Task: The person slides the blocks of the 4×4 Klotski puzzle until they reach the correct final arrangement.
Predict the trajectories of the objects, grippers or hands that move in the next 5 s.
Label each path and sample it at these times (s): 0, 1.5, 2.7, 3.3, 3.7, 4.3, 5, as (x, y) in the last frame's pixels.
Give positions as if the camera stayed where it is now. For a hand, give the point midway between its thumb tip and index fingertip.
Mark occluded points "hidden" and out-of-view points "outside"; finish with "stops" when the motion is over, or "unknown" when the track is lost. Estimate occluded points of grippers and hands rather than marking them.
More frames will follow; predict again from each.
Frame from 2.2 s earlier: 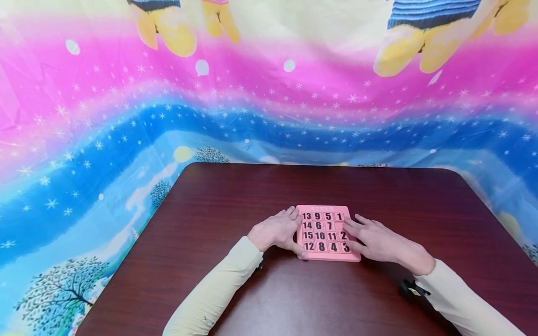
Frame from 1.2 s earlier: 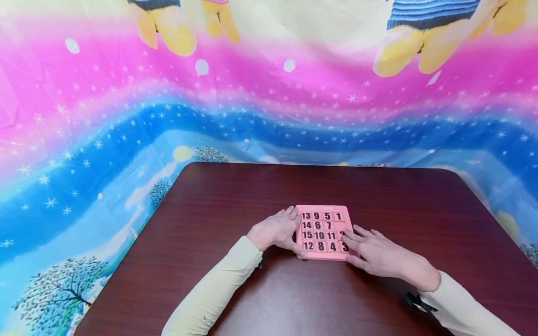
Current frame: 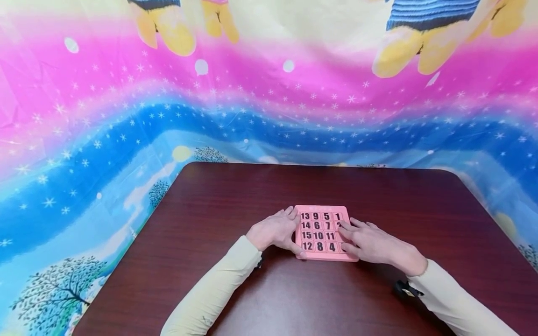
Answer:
pink number 3 tile: hidden (342, 245) (341, 234) stops
right hand: (344, 238) (348, 261) (338, 260) (336, 263) (344, 262) (337, 258) (322, 259)

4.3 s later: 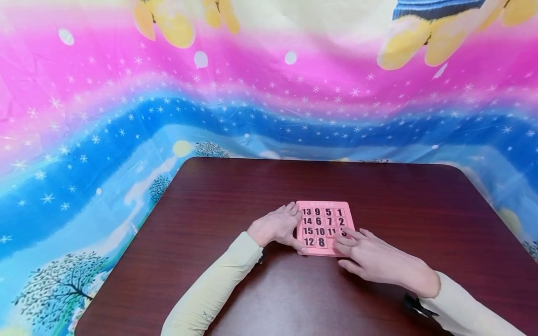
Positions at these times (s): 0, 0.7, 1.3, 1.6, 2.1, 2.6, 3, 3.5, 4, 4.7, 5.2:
pink number 12 tile: (309, 242) (309, 242) (309, 242) (309, 242) (309, 242) (309, 242) (310, 242) (316, 243) (316, 242) (319, 242) (321, 242)
right hand: (339, 255) (324, 256) (331, 257) (337, 256) (333, 256) (318, 256) (316, 258) (327, 257) (319, 257) (324, 253) (317, 241)

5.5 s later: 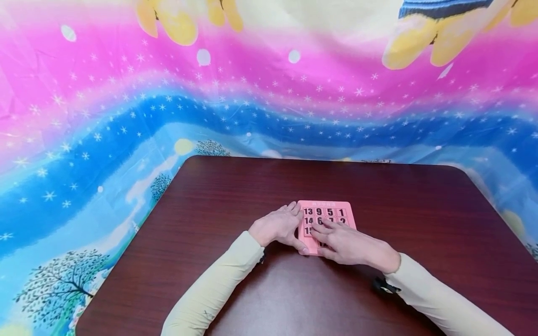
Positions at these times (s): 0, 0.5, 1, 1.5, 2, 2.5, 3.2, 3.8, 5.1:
right hand: (317, 243) (317, 247) (319, 256) (319, 243) (316, 231) (315, 232) (317, 242) (318, 238) (314, 226)

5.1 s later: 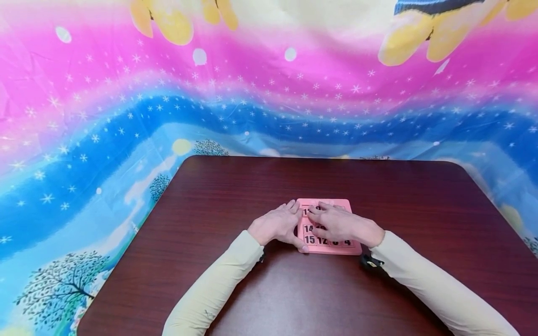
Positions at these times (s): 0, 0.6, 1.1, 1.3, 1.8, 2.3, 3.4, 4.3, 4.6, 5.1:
pink number 9 tile: (319, 208) (319, 208) (318, 209) (318, 209) (317, 209) (310, 209) stops
right hand: (313, 223) (314, 232) (322, 223) (324, 221) (320, 220) (314, 219) (337, 219) (323, 220) (323, 220) (343, 217)

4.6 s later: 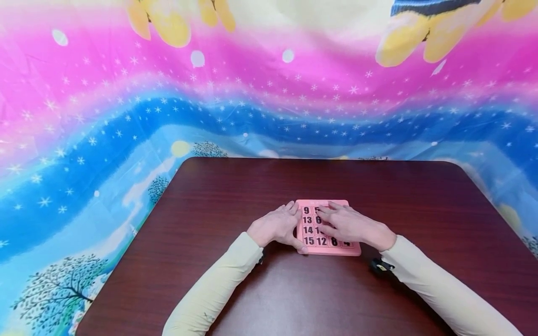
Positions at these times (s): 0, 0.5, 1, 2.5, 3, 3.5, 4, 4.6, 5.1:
right hand: (321, 221) (342, 218) (341, 219) (345, 232) (344, 228) (345, 228) (342, 226) stops

